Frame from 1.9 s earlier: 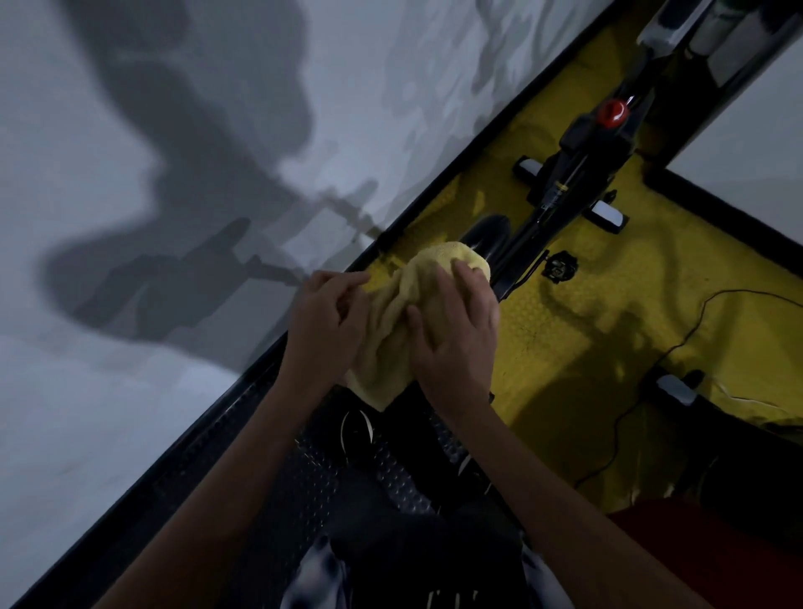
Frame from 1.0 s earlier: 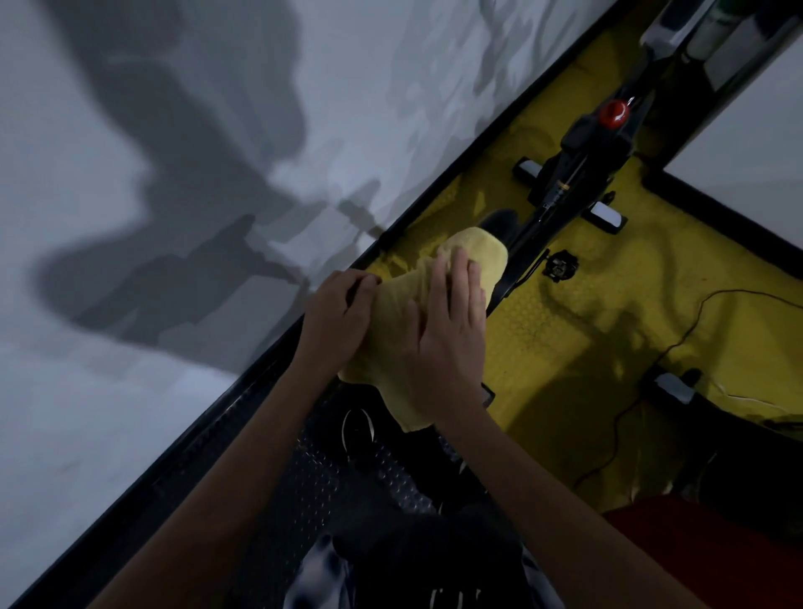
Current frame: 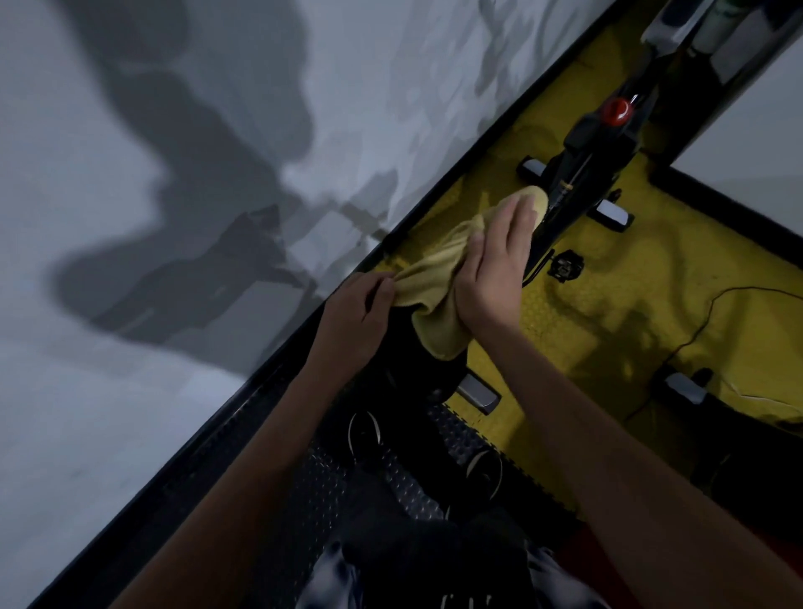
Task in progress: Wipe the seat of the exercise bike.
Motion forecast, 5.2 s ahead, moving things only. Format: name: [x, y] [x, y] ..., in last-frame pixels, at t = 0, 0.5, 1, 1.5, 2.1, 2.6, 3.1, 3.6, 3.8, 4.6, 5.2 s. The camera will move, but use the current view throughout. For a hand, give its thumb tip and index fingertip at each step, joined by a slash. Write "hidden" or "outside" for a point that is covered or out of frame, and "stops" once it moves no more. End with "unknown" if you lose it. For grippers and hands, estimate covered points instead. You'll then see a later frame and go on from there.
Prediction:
yellow cleaning cloth: [454, 274] [432, 316] [439, 304] [460, 265] [448, 297] [440, 298] [460, 285] [437, 310] [443, 307] [448, 295] [441, 301]
left hand: [385, 281]/[392, 277] [379, 279]/[390, 282] [391, 267]/[397, 294] [398, 265]/[396, 275] [411, 264]/[402, 284] [409, 260]/[397, 290] [396, 252]/[382, 293] [382, 252]/[378, 292] [400, 257]/[390, 286] [390, 254]/[382, 288] [381, 253]/[386, 286]
right hand: [481, 232]/[514, 201] [441, 311]/[475, 276] [436, 313]/[477, 278] [473, 235]/[529, 235] [446, 256]/[513, 257] [440, 302]/[490, 284] [473, 254]/[531, 242] [424, 348]/[468, 310] [443, 294]/[495, 273] [451, 268]/[505, 256] [420, 332]/[470, 301]

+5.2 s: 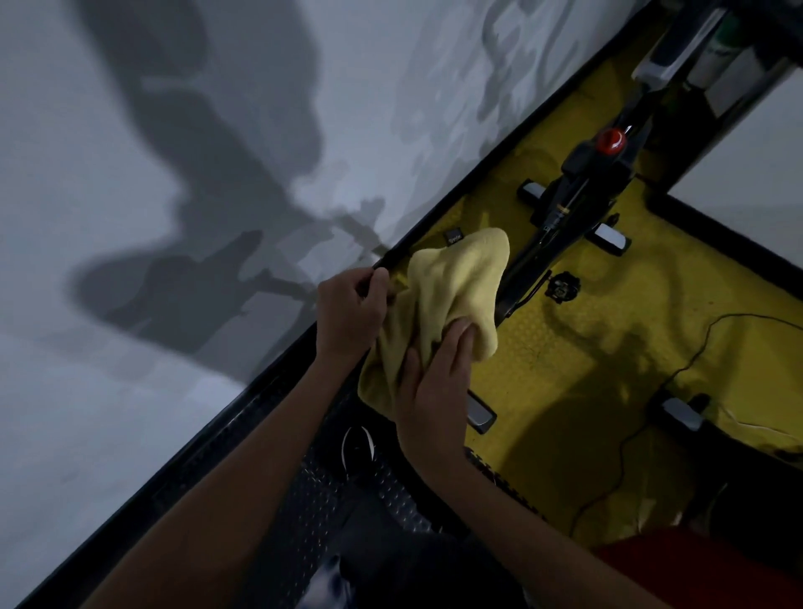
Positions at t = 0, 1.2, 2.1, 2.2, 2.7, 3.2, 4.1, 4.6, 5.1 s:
yellow cleaning cloth: [433, 316] [447, 305] [436, 320] [437, 319] [441, 324] [456, 288] [441, 320] [453, 299] [398, 326]
left hand: [377, 268]/[381, 300] [384, 267]/[374, 302] [383, 273]/[378, 304] [382, 274]/[373, 305] [382, 276]/[374, 306] [387, 279]/[379, 302] [388, 278]/[378, 306] [400, 277]/[390, 299] [315, 296]/[315, 311]
right hand: [412, 346]/[461, 317] [450, 280]/[498, 265] [423, 323]/[455, 286] [432, 307]/[460, 270] [426, 313]/[457, 279] [473, 239]/[502, 217] [428, 315]/[468, 282] [465, 254]/[504, 230] [409, 270]/[419, 268]

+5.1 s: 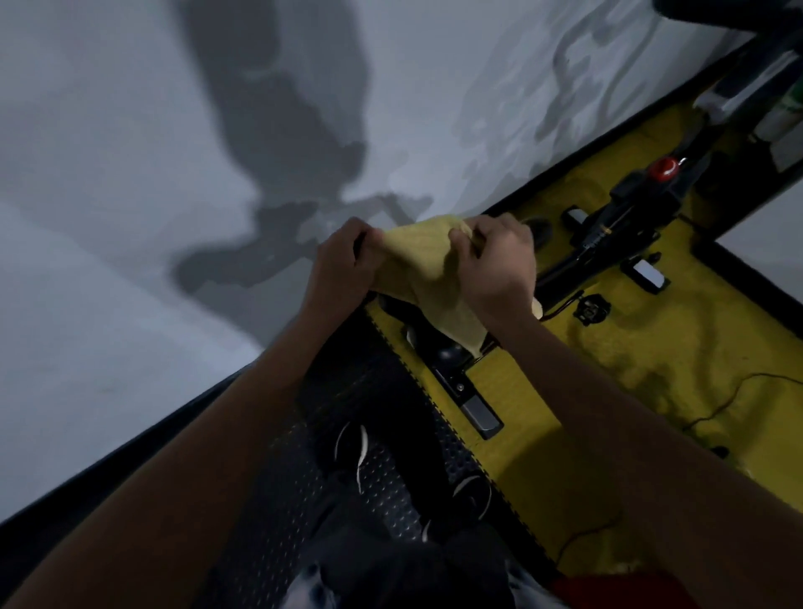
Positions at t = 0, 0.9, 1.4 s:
yellow cleaning cloth: [439, 276] [165, 405] [241, 438]
left hand: [373, 237]/[371, 250] [104, 413]/[112, 421] [211, 446]/[214, 451]
right hand: [460, 226]/[467, 230] [178, 372]/[194, 367] [253, 420]/[257, 420]

